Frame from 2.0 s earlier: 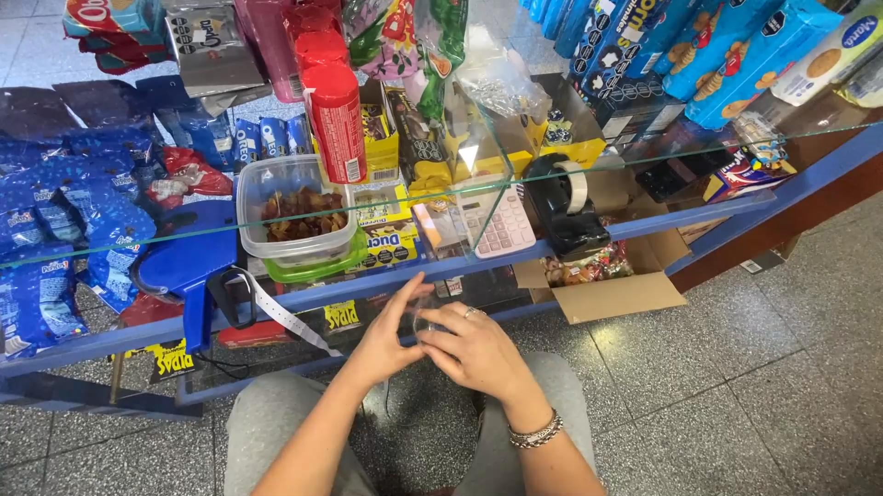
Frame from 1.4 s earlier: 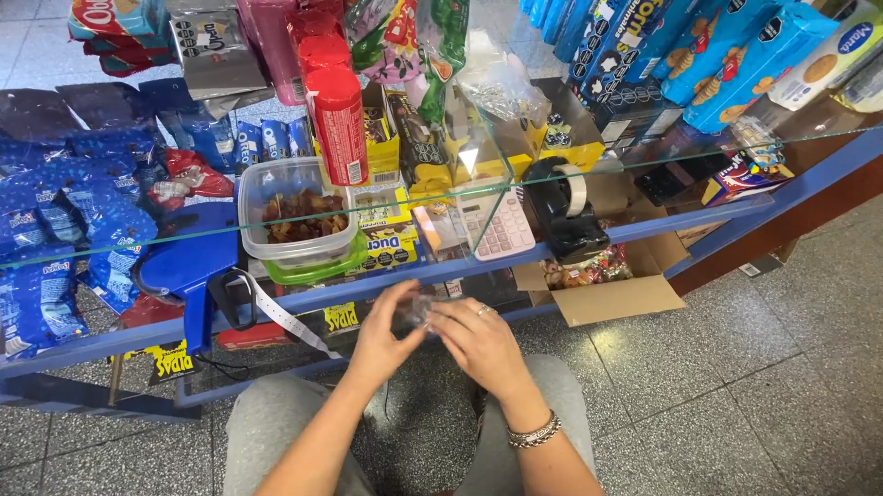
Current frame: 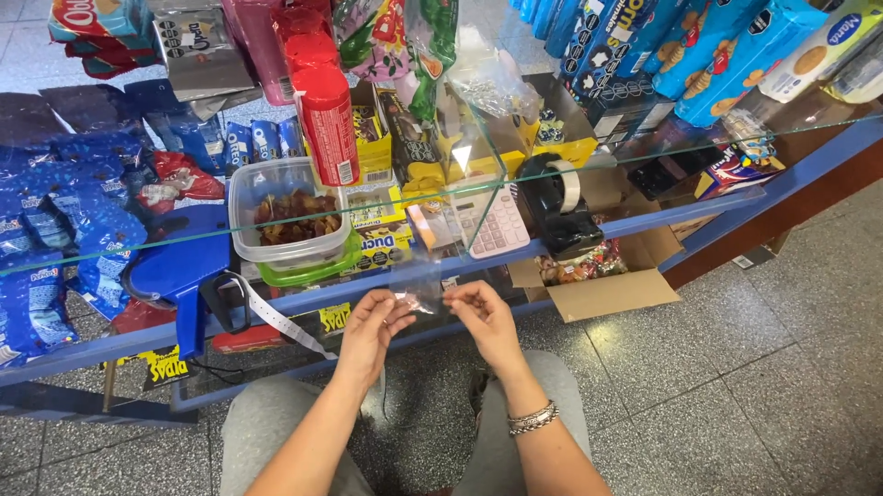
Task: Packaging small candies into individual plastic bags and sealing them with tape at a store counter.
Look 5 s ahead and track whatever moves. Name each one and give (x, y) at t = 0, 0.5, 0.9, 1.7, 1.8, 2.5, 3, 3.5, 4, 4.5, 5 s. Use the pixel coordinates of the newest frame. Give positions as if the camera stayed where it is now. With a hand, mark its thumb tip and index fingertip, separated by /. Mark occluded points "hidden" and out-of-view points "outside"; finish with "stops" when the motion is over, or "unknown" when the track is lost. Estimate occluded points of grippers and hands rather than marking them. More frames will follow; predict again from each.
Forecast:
small clear plastic bag: (418, 289) (438, 294) (437, 298) (432, 299) (434, 298) (436, 304) (436, 303) (422, 297) (426, 299) (431, 305) (434, 304)
strip of clear tape: hidden hidden hidden hidden hidden (582, 235) (595, 245) (464, 304) (465, 306) (451, 308) (450, 306)
left hand: (391, 298)/(393, 299) (435, 340)/(436, 298) (434, 305)/(436, 304) (429, 307)/(432, 305) (430, 305)/(433, 304) (434, 310)/(437, 310) (434, 310)/(435, 309) (414, 301)/(415, 296) (416, 303)/(428, 295) (421, 308)/(435, 300) (423, 310)/(439, 304)
right hand: (453, 302)/(453, 297) (452, 303)/(457, 274) (606, 247)/(617, 240) (588, 216)/(591, 223) (588, 224)/(594, 232) (582, 236)/(590, 242) (594, 246)/(597, 250) (475, 308)/(469, 302) (477, 307)/(470, 306) (460, 305)/(471, 274) (457, 303)/(468, 276)

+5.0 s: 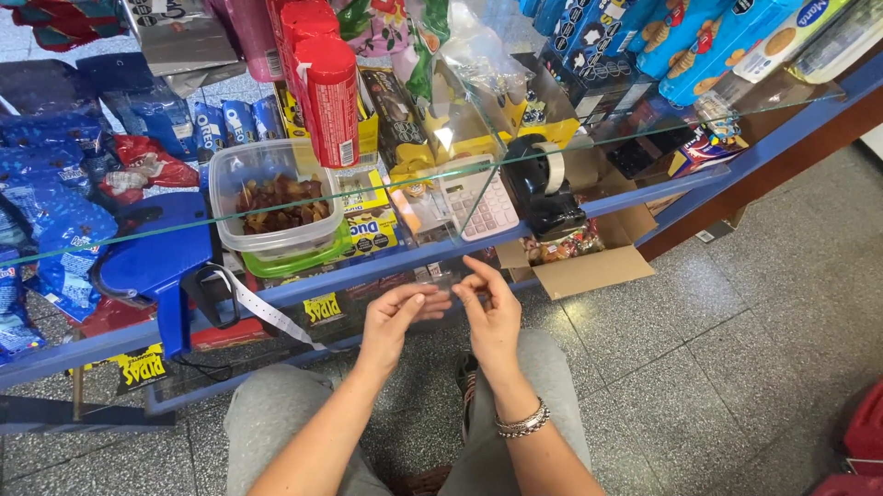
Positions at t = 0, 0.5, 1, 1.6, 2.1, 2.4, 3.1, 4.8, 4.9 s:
small clear plastic bag: (433, 288) (428, 290) (428, 299) (425, 303) (422, 313) (424, 313) (423, 306) (445, 280) (449, 277)
left hand: (422, 295)/(437, 288) (438, 306)/(423, 263) (430, 303)/(429, 301) (421, 291)/(424, 288) (418, 291)/(421, 291) (419, 292)/(422, 290) (420, 294)/(419, 278) unknown
right hand: (456, 286)/(466, 259) (447, 296)/(449, 272) (430, 310)/(440, 289) (438, 303)/(444, 287) (434, 303)/(429, 305) (434, 302)/(427, 295) (439, 300)/(432, 297) (447, 291)/(446, 287) (451, 290)/(450, 287)

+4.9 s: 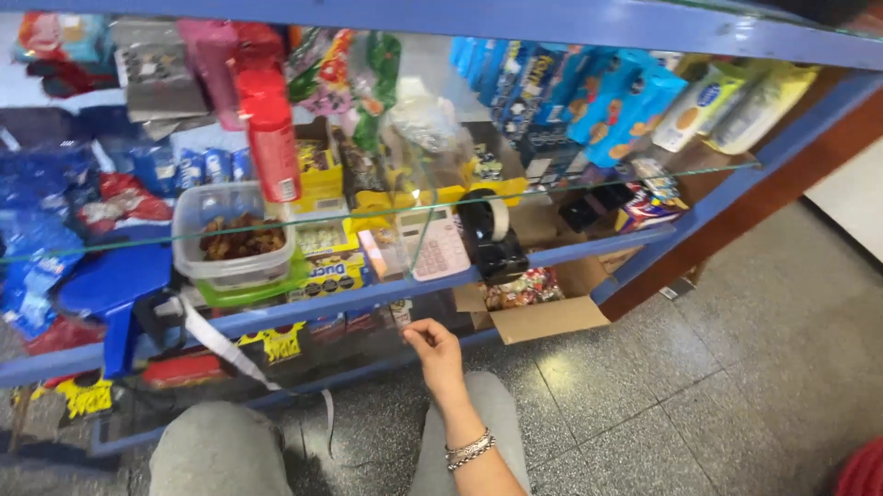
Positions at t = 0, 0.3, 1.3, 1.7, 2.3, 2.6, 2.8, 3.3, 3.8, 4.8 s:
small clear plastic bag: (403, 320) (403, 324) (392, 359) (375, 381) (381, 414) (386, 389) (389, 347) (350, 343) (360, 343) (360, 350)
right hand: (405, 332)/(404, 330) (405, 334)/(405, 331) (408, 353)/(400, 353) (389, 386)/(385, 366) (390, 406)/(383, 400) (387, 383)/(393, 376) (391, 335)/(390, 336) (362, 338)/(361, 330) (370, 347)/(371, 341) (361, 374)/(347, 353)

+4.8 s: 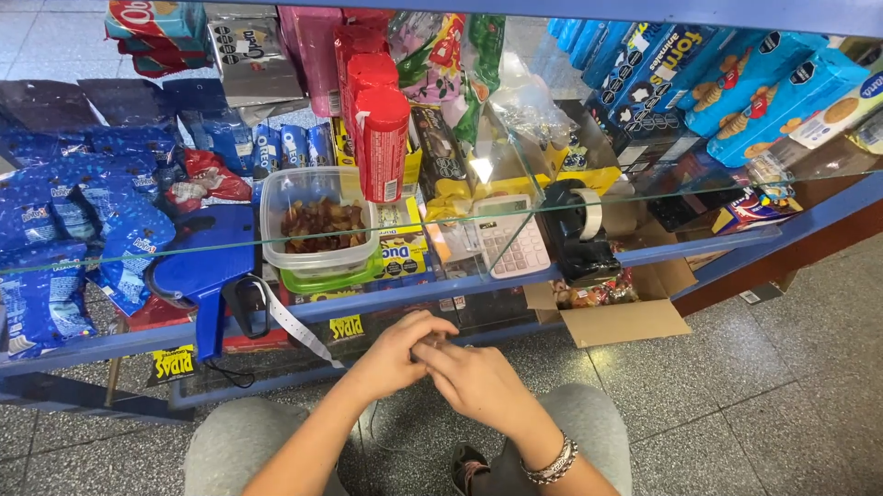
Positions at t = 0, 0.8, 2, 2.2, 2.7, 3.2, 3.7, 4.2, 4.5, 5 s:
small clear plastic bag: (430, 346) (422, 333) (379, 314) (391, 319) (440, 322) (458, 318) (466, 321) (447, 328) hidden hidden
clear plastic tub of brown candies: (319, 218) (319, 218) (319, 218) (319, 218) (319, 218) (319, 218) (319, 218) (319, 218) (319, 218) (360, 229)
green plastic lid: (331, 274) (331, 274) (331, 274) (331, 274) (331, 274) (331, 274) (331, 274) (331, 274) (331, 274) (380, 288)
left hand: (425, 362)/(454, 335) (443, 352)/(441, 325) (403, 322)/(393, 295) (412, 331)/(405, 307) (457, 337)/(453, 320) (479, 335)/(474, 313) (485, 340)/(482, 316) (462, 345)/(464, 321) (328, 291)/(330, 290) (365, 282)/(353, 296)
right hand: (433, 372)/(418, 349) (464, 344)/(452, 322) (348, 224)/(339, 206) (462, 312)/(440, 303) (520, 457)/(516, 478) (516, 244)/(536, 216) (521, 240)/(533, 216) (479, 296)/(476, 287) (406, 292)/(401, 271) (390, 307)/(397, 301)

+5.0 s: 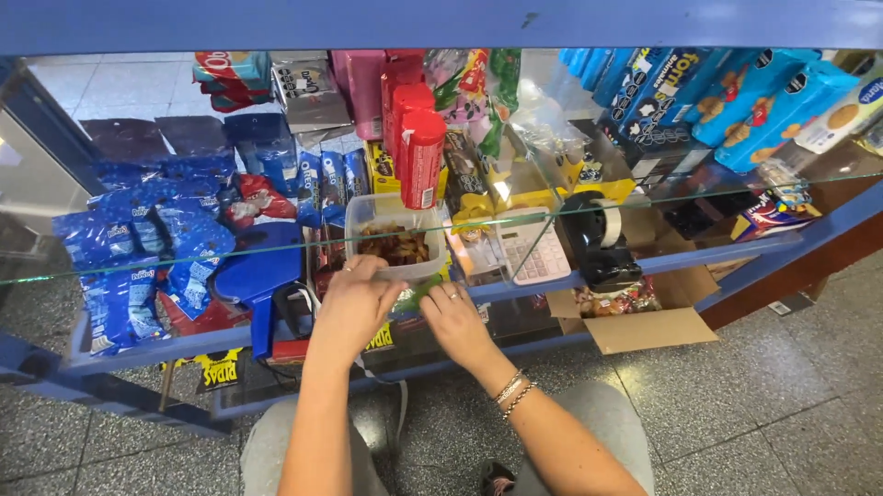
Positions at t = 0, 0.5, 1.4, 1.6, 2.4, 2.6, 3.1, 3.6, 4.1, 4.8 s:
small clear plastic bag: hidden hidden hidden hidden (433, 328) (467, 361) (472, 374) (470, 374) stops
clear plastic tub of brown candies: (395, 237) (369, 242) (361, 236) (368, 245) (361, 225) stops
green plastic lid: (411, 293) (480, 324) (451, 292) (408, 285) (376, 278) stops
left hand: (400, 282)/(389, 298) (380, 276)/(371, 293) (369, 269)/(366, 291) (378, 268)/(375, 289) (428, 307)/(442, 315) (469, 340)/(486, 358) (488, 360)/(497, 359) (489, 380)/(493, 368) stops
right hand: (421, 311)/(427, 305) (538, 320)/(543, 307) (489, 312)/(483, 306) (430, 306)/(430, 306) (560, 266)/(554, 260) (538, 269)/(539, 250) (535, 278)/(524, 276) (556, 267)/(555, 244) (552, 267)/(549, 248) (578, 276)/(568, 262)

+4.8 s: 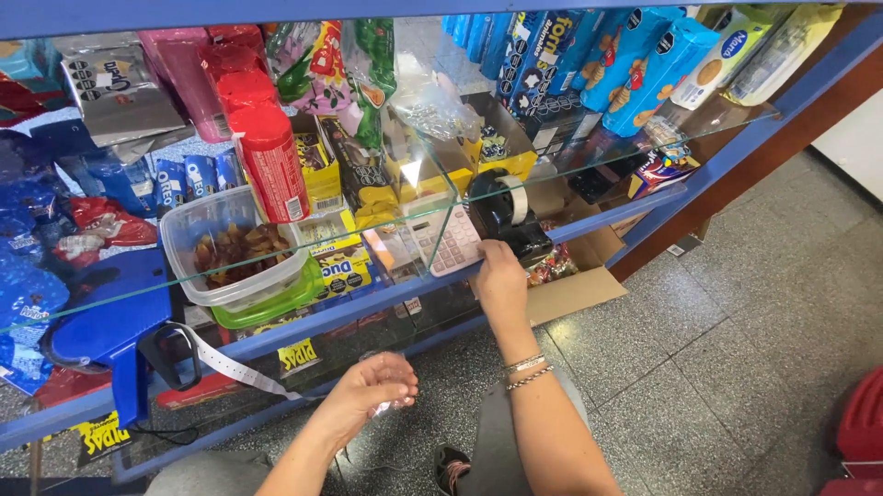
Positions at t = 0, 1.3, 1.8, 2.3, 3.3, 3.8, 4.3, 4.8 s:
small clear plastic bag: (388, 384) (382, 351) (377, 352) (383, 351) (375, 359) (335, 367) (354, 349) (346, 338)
left hand: (409, 389)/(411, 374) (401, 371)/(396, 331) (405, 374)/(391, 317) (406, 370)/(397, 319) (398, 363)/(400, 329) (374, 362)/(371, 334) (384, 356)/(376, 338) (373, 345)/(367, 326)
right hand: (491, 260)/(480, 247) (423, 316)/(416, 311) (384, 346)/(389, 347) (392, 330)/(388, 333) (380, 362)/(387, 362) (327, 362)/(329, 348) (260, 234)/(244, 240) (259, 229)/(253, 220)

